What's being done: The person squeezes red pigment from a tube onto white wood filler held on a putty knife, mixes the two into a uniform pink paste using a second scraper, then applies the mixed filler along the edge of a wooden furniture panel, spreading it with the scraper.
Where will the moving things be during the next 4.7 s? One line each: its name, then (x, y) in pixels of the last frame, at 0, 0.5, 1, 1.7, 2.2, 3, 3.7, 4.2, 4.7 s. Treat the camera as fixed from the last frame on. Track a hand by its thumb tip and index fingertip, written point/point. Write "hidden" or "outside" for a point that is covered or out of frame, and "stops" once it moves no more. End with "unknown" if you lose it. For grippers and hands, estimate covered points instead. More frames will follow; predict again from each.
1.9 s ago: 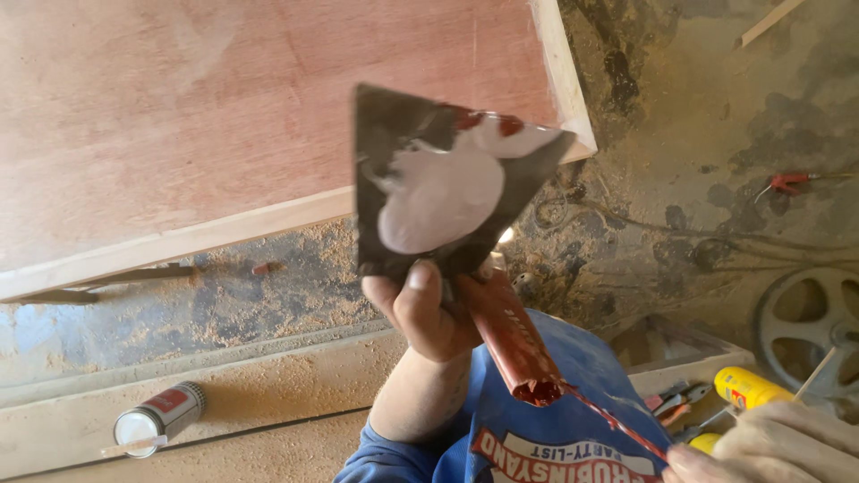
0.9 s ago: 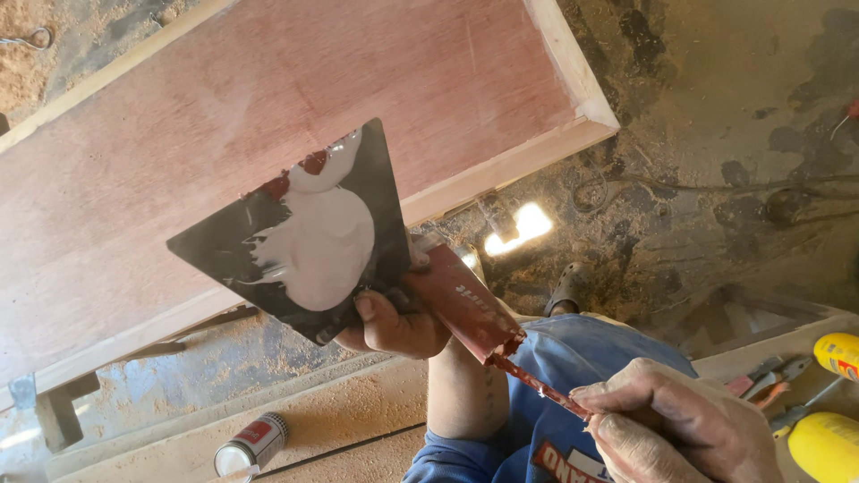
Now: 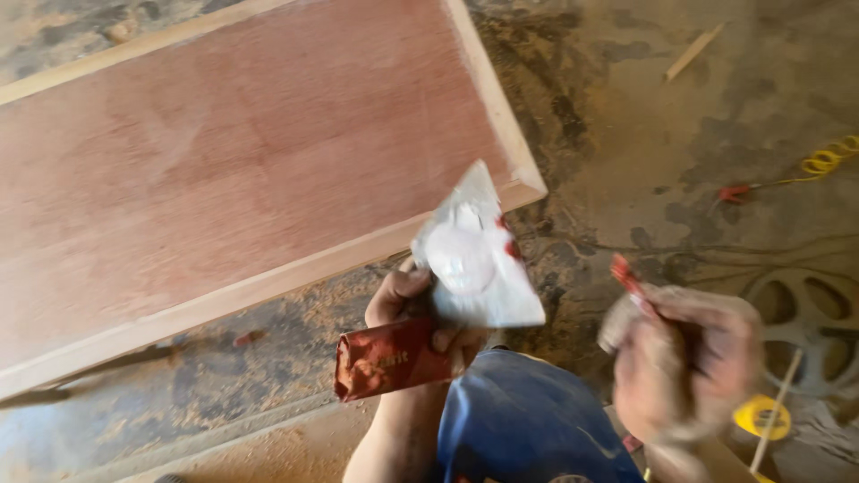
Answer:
metal putty blade with filler: (472, 258) (522, 277) (542, 277) (550, 274) (545, 273) (563, 275) (561, 281) (545, 278) (512, 236)
red pigment tube: (392, 358) (415, 356) (427, 349) (435, 341) (436, 340) (451, 340) (451, 342) (441, 342) (463, 340)
thin red-tipped stick: (636, 288) (582, 288) (617, 295) (617, 296) (626, 303) (625, 280) (613, 316) (615, 317) (627, 300)
left hand: (425, 263)/(459, 221) (466, 278)/(507, 250) (486, 279)/(533, 250) (495, 280)/(546, 252) (494, 281)/(536, 258) (504, 286)/(544, 265) (503, 284)/(553, 275) (496, 288)/(533, 267) (460, 264)/(482, 249)
right hand: (660, 318)/(674, 306) (600, 290)/(622, 289) (634, 305)/(666, 312) (632, 312)/(665, 309) (634, 320)/(666, 321) (636, 317)/(660, 312) (605, 340)/(637, 338) (636, 345)/(666, 341) (661, 330)/(672, 321)

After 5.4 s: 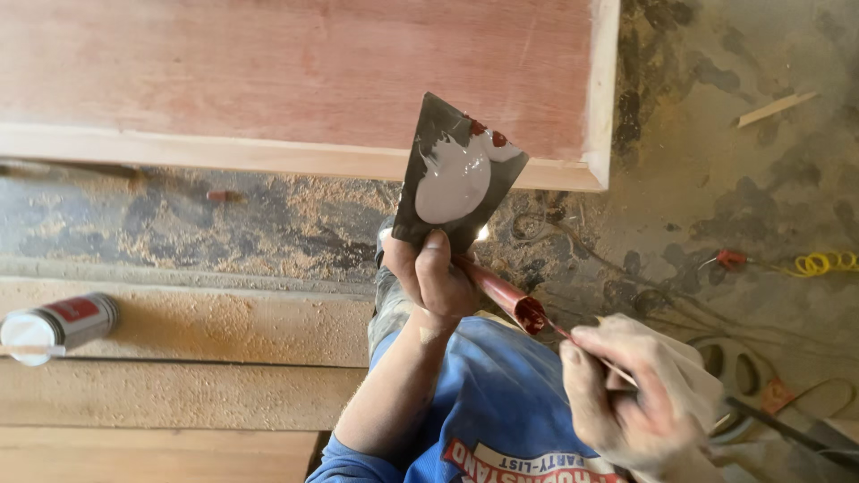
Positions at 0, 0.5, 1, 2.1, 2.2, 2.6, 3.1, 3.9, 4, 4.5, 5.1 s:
metal putty blade with filler: (454, 174) (282, 127) (81, 143) outside (2, 382) outside outside outside outside outside outside
red pigment tube: (503, 295) (377, 229) (200, 188) (22, 332) (30, 328) (30, 328) hidden hidden hidden hidden hidden
thin red-tipped stick: (591, 352) (408, 237) (149, 168) outside outside hidden hidden hidden hidden hidden hidden
left hand: (436, 238)/(437, 188) (282, 183)/(277, 138) (95, 194)/(97, 163) outside/(5, 389) outside/(10, 397) outside outside outside outside outside outside
right hand: (571, 336)/(594, 327) (387, 290)/(452, 211) (133, 203)/(120, 176) outside outside outside outside outside outside outside outside

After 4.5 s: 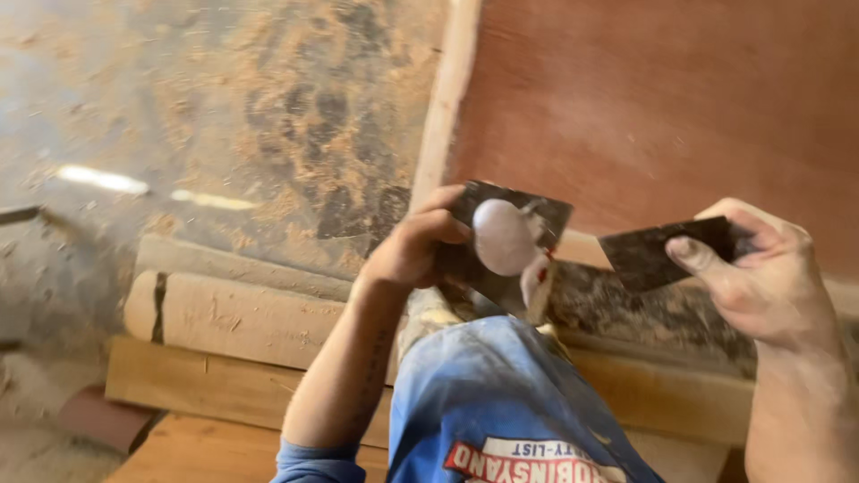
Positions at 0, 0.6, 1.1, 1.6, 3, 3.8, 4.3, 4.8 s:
metal putty blade with filler: (507, 244) (591, 281) (634, 267) (632, 257) (596, 286) (579, 306) (573, 311) (566, 306)
bare dark metal scraper: (664, 254) (734, 314) (744, 319) (703, 321) (643, 321) (629, 341) (616, 354) (615, 324)
left hand: (456, 232)/(502, 206) (545, 248)/(590, 234) (596, 220)/(639, 219) (609, 211)/(652, 229) (568, 261)/(627, 259) (556, 278)/(594, 289) (551, 276)/(570, 288) (546, 259)/(565, 276)
right hand: (671, 243)/(683, 252) (765, 323)/(765, 307) (764, 319)/(789, 293) (713, 321)/(730, 297) (676, 346)/(657, 329) (654, 356)/(637, 346) (637, 369)/(628, 364) (641, 374)/(629, 355)

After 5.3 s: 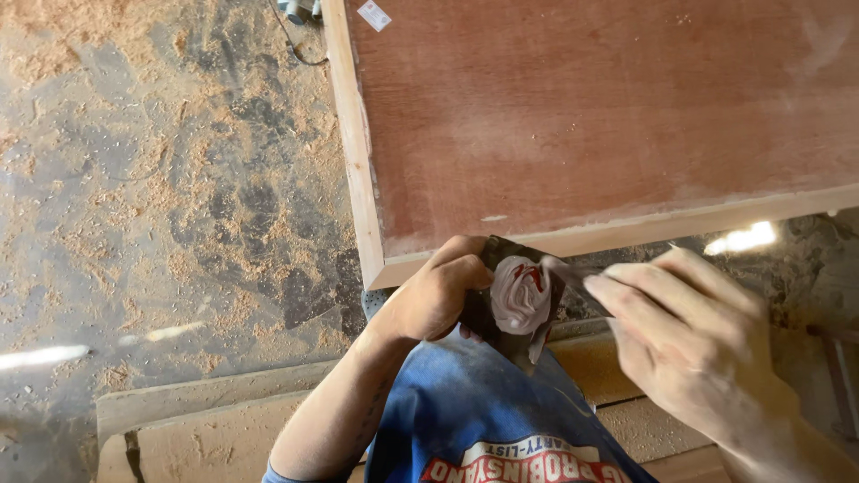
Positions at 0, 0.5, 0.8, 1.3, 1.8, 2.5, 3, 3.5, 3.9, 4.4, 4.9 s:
metal putty blade with filler: (518, 297) (518, 291) (521, 290) (517, 292) (514, 282) (509, 278) (513, 278) (517, 282) (519, 273) (511, 274) (507, 263)
bare dark metal scraper: (574, 282) (554, 328) (550, 321) (550, 286) (582, 290) (553, 315) (551, 286) (561, 266) (545, 309) (544, 274) (557, 255)
left hand: (480, 263)/(495, 261) (483, 264)/(505, 265) (483, 263)/(499, 261) (489, 267)/(500, 259) (478, 263)/(489, 256) (480, 261)/(489, 249) (476, 261)/(485, 247) (482, 250)/(493, 249) (489, 246)/(500, 280) (478, 233)/(487, 255) (471, 231)/(483, 255)
right hand: (600, 313)/(592, 303) (558, 333)/(556, 331) (565, 328)/(558, 323) (565, 318)/(557, 308) (616, 307)/(592, 296) (566, 330)/(558, 319) (578, 318)/(559, 308) (587, 305)/(570, 298) (561, 314)/(546, 314) (580, 305)/(564, 297) (576, 288)/(567, 280)

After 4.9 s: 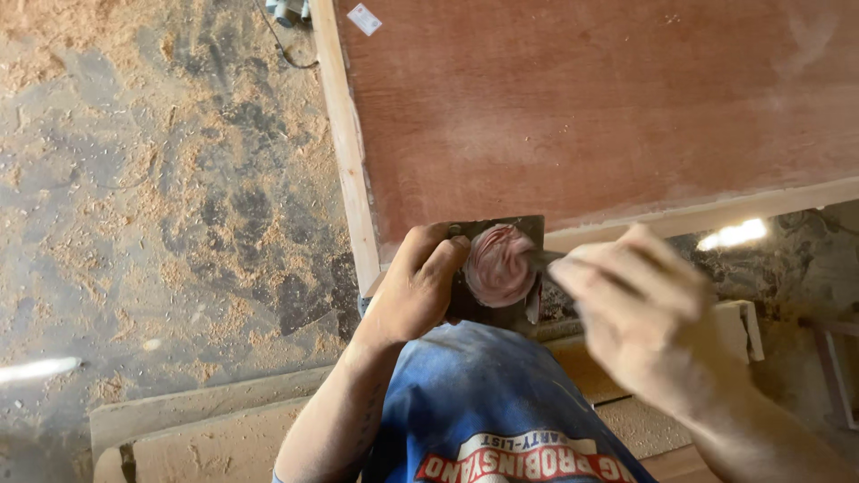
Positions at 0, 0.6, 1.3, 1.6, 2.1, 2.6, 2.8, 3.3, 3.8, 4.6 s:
metal putty blade with filler: (498, 268) (503, 268) (511, 263) (502, 261) (510, 265) (509, 264) (515, 264) (516, 273) (502, 255) (515, 262)
bare dark metal scraper: (548, 260) (535, 254) (560, 252) (532, 301) (548, 264) (568, 261) (536, 299) (559, 261) (557, 289) (537, 282)
left hand: (461, 237)/(475, 260) (472, 236)/(486, 264) (483, 238)/(488, 259) (471, 237)/(487, 260) (473, 234)/(488, 245) (474, 237)/(485, 270) (482, 235)/(493, 265) (486, 238)/(493, 266) (468, 228)/(484, 259) (482, 226)/(499, 245)
right hand: (567, 293)/(557, 285) (558, 291)/(547, 284) (570, 271)/(570, 257) (563, 315)/(552, 303) (570, 297)/(563, 291) (575, 288)/(567, 279) (552, 309)/(546, 308) (572, 302)/(562, 298) (582, 304)/(575, 295) (570, 309)/(559, 298)

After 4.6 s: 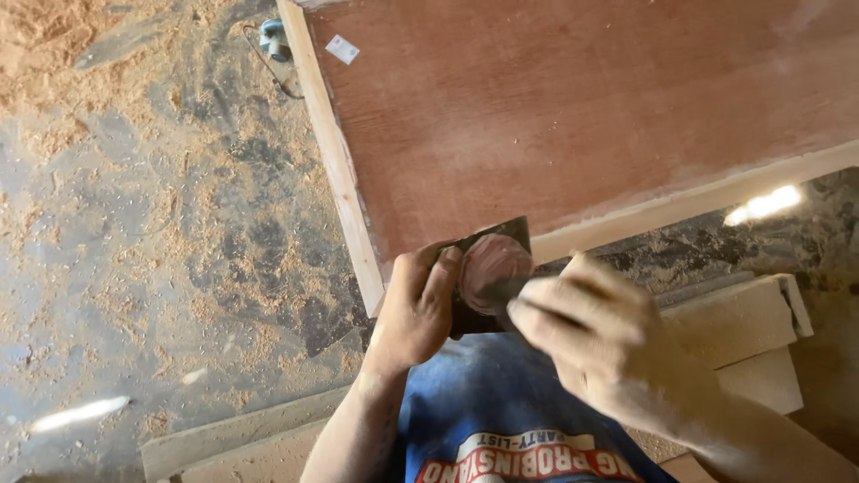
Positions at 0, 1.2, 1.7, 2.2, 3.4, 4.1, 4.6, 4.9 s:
metal putty blade with filler: (491, 274) (502, 289) (477, 272) (470, 264) (474, 252) (476, 257) (485, 254) (478, 270)
bare dark metal scraper: (513, 293) (524, 290) (566, 287) (577, 305) (577, 273) (582, 282) (559, 329) (631, 299)
left hand: (453, 243)/(476, 258) (461, 264)/(480, 277) (419, 239)/(457, 241) (421, 234)/(457, 231) (419, 238)/(442, 241) (417, 236)/(444, 237) (428, 232)/(447, 246) (428, 231)/(452, 245)
right hand: (547, 316)/(535, 307) (544, 316)/(538, 311) (573, 343)/(567, 322) (581, 362)/(561, 333) (592, 283)/(604, 261) (605, 295)/(615, 273) (575, 339)/(584, 316) (645, 286)/(650, 285)

